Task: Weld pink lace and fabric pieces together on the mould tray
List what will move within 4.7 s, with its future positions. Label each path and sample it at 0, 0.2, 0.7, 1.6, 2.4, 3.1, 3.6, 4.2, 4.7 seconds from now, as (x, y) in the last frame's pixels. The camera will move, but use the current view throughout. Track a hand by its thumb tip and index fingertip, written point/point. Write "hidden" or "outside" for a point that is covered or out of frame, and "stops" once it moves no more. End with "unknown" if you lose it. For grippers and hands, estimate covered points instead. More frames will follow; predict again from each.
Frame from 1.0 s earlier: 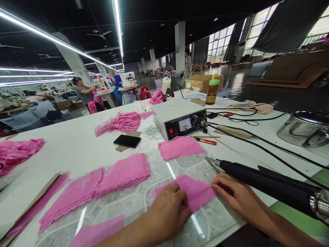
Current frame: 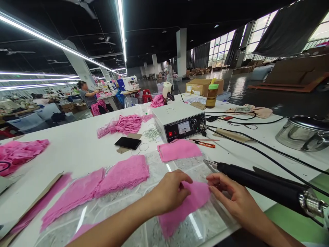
sheer pink lace piece: (186, 202) (182, 204) (175, 200) (181, 201) (180, 205) (181, 204) stops
left hand: (187, 193)/(193, 186) (198, 194)/(203, 182) (166, 193)/(168, 195) (197, 178)/(198, 180) (197, 188)/(204, 183) (198, 185)/(207, 186) (192, 187)/(196, 187) (196, 192)/(200, 195) (194, 191)/(201, 197)
right hand: (210, 185)/(207, 182) (205, 186)/(203, 181) (200, 194)/(196, 195) (201, 187)/(203, 196) (200, 190)/(208, 199) (202, 187)/(201, 193) (203, 185)/(205, 194) (211, 190)/(211, 193) (214, 190)/(215, 198)

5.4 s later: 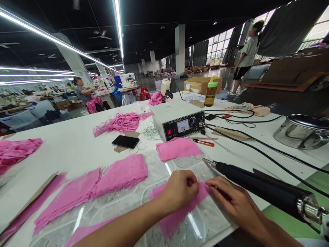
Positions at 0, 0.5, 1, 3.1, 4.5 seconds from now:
sheer pink lace piece: (180, 204) (141, 215) outside outside outside
left hand: (193, 187)/(197, 191) (114, 210)/(113, 219) outside outside (122, 218)/(127, 211)

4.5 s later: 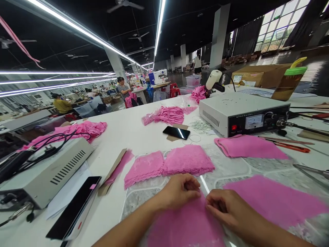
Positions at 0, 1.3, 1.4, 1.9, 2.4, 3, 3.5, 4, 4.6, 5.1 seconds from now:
sheer pink lace piece: (186, 221) (184, 215) (184, 216) (183, 217) (177, 202) stops
sheer pink lace piece: (268, 199) (268, 199) (268, 199) (268, 199) (259, 207) (260, 206) (260, 204) (260, 204) (260, 203) (261, 199)
left hand: (198, 196)/(201, 191) (195, 195)/(199, 198) (195, 195)/(199, 198) (194, 195)/(200, 200) (236, 215)/(245, 214) (238, 212)/(241, 210) (227, 196)/(231, 201) (225, 199)/(229, 203) (227, 198)/(231, 204) (236, 206)/(244, 208)
right hand: (208, 207)/(215, 216) (210, 215)/(220, 219) (212, 217)/(221, 220) (213, 219)/(225, 226) (238, 187)/(231, 189) (242, 186)/(236, 186) (241, 185)/(230, 185) (238, 184)/(234, 187) (236, 182)/(233, 186) (270, 182)/(261, 187)

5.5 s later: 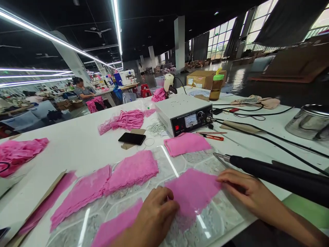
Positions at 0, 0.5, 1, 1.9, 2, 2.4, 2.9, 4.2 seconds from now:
black handheld welding gun: (282, 177) (282, 177) (282, 177) (282, 177) (282, 177) (282, 177) (282, 177) (296, 167)
left hand: (174, 204)/(180, 209) (175, 206)/(180, 213) (183, 215)/(185, 220) (192, 215)/(199, 192) (190, 215)/(197, 192) (189, 213)/(194, 193) (204, 204)/(210, 188) (205, 209)/(214, 193)
right hand: (222, 184)/(215, 184) (225, 181)/(224, 185) (223, 177)/(225, 184) (233, 185)/(221, 181) (233, 185)/(221, 182) (233, 185)/(219, 180) (238, 191)/(223, 186) (313, 154)/(287, 147)

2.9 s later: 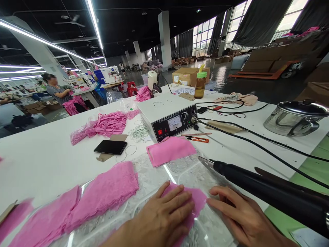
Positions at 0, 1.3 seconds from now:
black handheld welding gun: (270, 190) (281, 178)
left hand: (189, 229)/(195, 206) (191, 236)/(199, 211)
right hand: (224, 206)/(208, 202) (299, 165)/(271, 155)

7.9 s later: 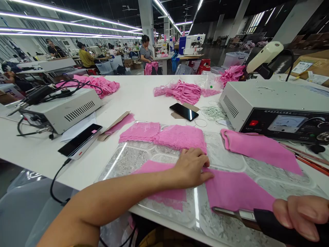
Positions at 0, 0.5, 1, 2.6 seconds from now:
left hand: (214, 177)/(207, 169) (169, 191)/(177, 192) (158, 203)/(170, 199) (155, 211)/(167, 201)

